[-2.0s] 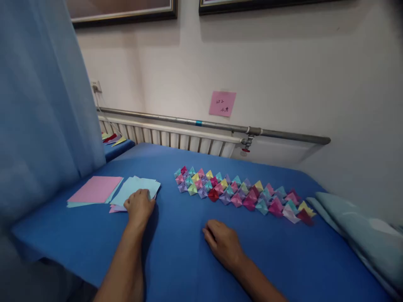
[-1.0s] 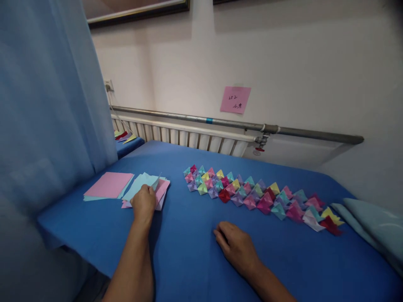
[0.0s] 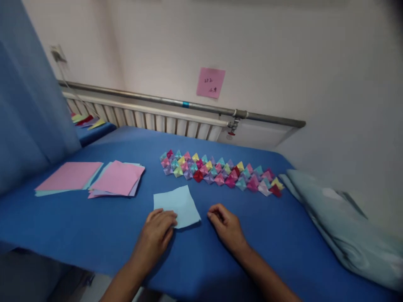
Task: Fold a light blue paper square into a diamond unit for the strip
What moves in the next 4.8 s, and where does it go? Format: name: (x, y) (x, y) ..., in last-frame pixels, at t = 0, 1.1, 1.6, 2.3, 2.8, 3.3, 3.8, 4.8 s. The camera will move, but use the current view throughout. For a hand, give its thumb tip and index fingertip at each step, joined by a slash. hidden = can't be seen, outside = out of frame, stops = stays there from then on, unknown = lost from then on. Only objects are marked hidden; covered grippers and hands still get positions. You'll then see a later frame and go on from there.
light blue paper square: (177, 208) (196, 251) (196, 250) (202, 259) (194, 255) (193, 251) (193, 251) (201, 257)
left hand: (170, 224)/(177, 224) (176, 267)/(177, 253) (178, 252)/(174, 232) (198, 281)/(208, 277) (198, 283)/(202, 276) (196, 273)/(192, 274) (195, 270)/(188, 269) (196, 279)/(205, 277)
right hand: (211, 211)/(210, 216) (224, 268)/(217, 249) (221, 258)/(215, 244) (238, 280)/(229, 269) (225, 278)/(217, 275) (222, 268)/(223, 274) (222, 268)/(225, 274) (229, 276)/(232, 280)

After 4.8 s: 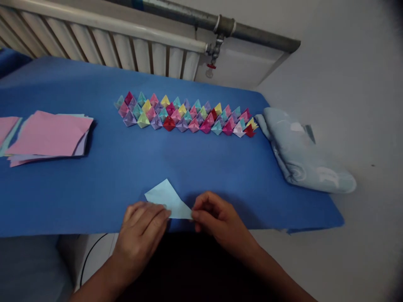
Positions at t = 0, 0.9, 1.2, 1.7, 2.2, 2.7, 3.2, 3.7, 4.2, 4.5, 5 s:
light blue paper square: (168, 200) (174, 217) (176, 214) (173, 208) (171, 205) (172, 205) (172, 211) (172, 213) (165, 219) (158, 247) (165, 247)
left hand: (164, 218)/(172, 214) (161, 219)/(172, 217) (167, 228)/(172, 220) (167, 224)/(172, 223) (166, 219)/(166, 224) (155, 221)/(177, 211) (165, 230)/(172, 221) (155, 226)/(155, 239) (152, 225)/(151, 235) (146, 236)/(148, 249) (148, 243)/(147, 256)
right hand: (195, 209)/(197, 212) (174, 198)/(157, 187) (195, 204)/(185, 200) (195, 216)/(191, 215) (192, 209)/(195, 211) (196, 206)/(196, 205) (191, 233)/(182, 218) (201, 224)/(188, 221) (206, 227)/(198, 218) (172, 229)/(161, 232) (172, 236)/(160, 219)

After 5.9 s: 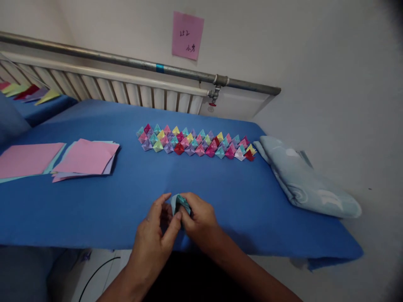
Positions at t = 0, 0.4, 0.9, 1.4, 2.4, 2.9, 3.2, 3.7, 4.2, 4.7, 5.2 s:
light blue paper square: (179, 205) (178, 213) (177, 211) (174, 210) (174, 231) (179, 223) stops
left hand: (177, 213)/(170, 195) (168, 210)/(172, 201) (168, 208)/(172, 198) (169, 206)/(167, 193) (174, 208)/(174, 218) (172, 216)/(169, 224) (173, 222)/(183, 223) (163, 231)/(179, 226) (167, 229)/(175, 222) (170, 220)/(171, 220) (169, 216)/(168, 220)
right hand: (182, 207)/(174, 205) (183, 204)/(176, 201) (183, 206)/(173, 200) (188, 205)/(174, 200) (180, 220)/(185, 228) (190, 218)/(182, 205) (189, 219)/(184, 222) (188, 240)/(180, 231) (193, 226)/(186, 222) (194, 219)/(193, 223) (193, 217)/(194, 222)

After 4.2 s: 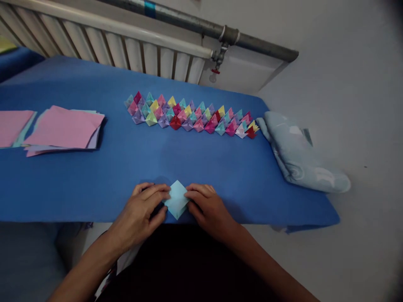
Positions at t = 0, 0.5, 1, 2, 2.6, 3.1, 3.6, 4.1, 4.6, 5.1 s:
left hand: (164, 205)/(172, 198) (166, 196)/(168, 196) (165, 192)/(164, 195) (162, 206)/(181, 196) (160, 206)/(171, 196) (167, 204)/(173, 199) (164, 205)/(172, 198) (161, 198)/(165, 197) (165, 193)/(165, 196) (166, 191)/(163, 196)
right hand: (190, 201)/(183, 198) (191, 195)/(190, 198) (190, 193)/(191, 197) (190, 193)/(194, 196) (187, 209)/(177, 204) (182, 211)/(177, 202) (178, 204)/(174, 203) (178, 199)/(175, 199) (179, 193)/(179, 197) (178, 194)/(173, 195)

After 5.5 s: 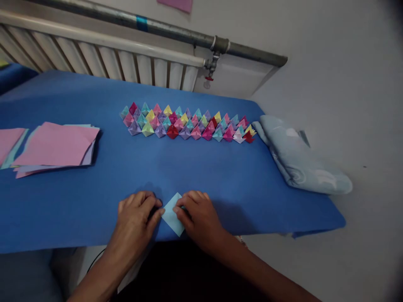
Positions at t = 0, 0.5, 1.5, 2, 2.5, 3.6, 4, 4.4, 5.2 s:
light blue paper square: (174, 214) (176, 213) (178, 215) (181, 193) (180, 205) (181, 213) (181, 206) stops
left hand: (161, 206)/(162, 205) (159, 229)/(176, 215) (172, 202)/(178, 196) (175, 193)/(169, 191) (174, 204)/(176, 199) (168, 222)/(176, 215) (171, 212)/(173, 213) (172, 207)/(169, 211) (173, 205)/(169, 210)
right hand: (175, 207)/(177, 210) (175, 207)/(173, 203) (201, 204)/(195, 195) (194, 208)/(187, 198) (186, 205)/(186, 215) (195, 217)/(188, 215) (193, 210)/(191, 212) (192, 207)/(194, 212) (192, 208)/(196, 214)

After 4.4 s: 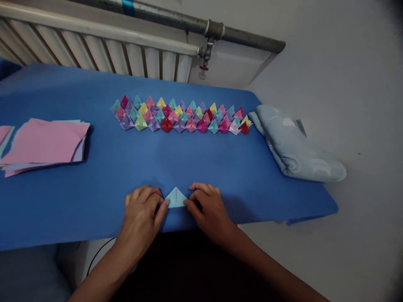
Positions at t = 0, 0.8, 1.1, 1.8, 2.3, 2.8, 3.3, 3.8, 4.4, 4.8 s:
light blue paper square: (176, 199) (176, 199) (176, 199) (176, 199) (175, 198) (170, 197) (166, 200) (165, 204) (172, 200) (182, 200)
left hand: (167, 200)/(164, 204) (168, 198)/(164, 203) (166, 197)/(164, 202) (166, 198)/(163, 200) (168, 220)/(179, 206) (164, 219)/(177, 208) (160, 222)/(176, 210) (144, 229)/(161, 210) (172, 219)/(177, 206) (176, 206)/(176, 208)
right hand: (187, 199)/(189, 204) (187, 200)/(191, 206) (187, 199)/(191, 205) (186, 199)/(192, 204) (185, 199)/(192, 205) (178, 203)/(171, 208) (171, 199)/(171, 204) (170, 198)/(170, 201) (173, 188)/(170, 191) (204, 191)/(198, 191)

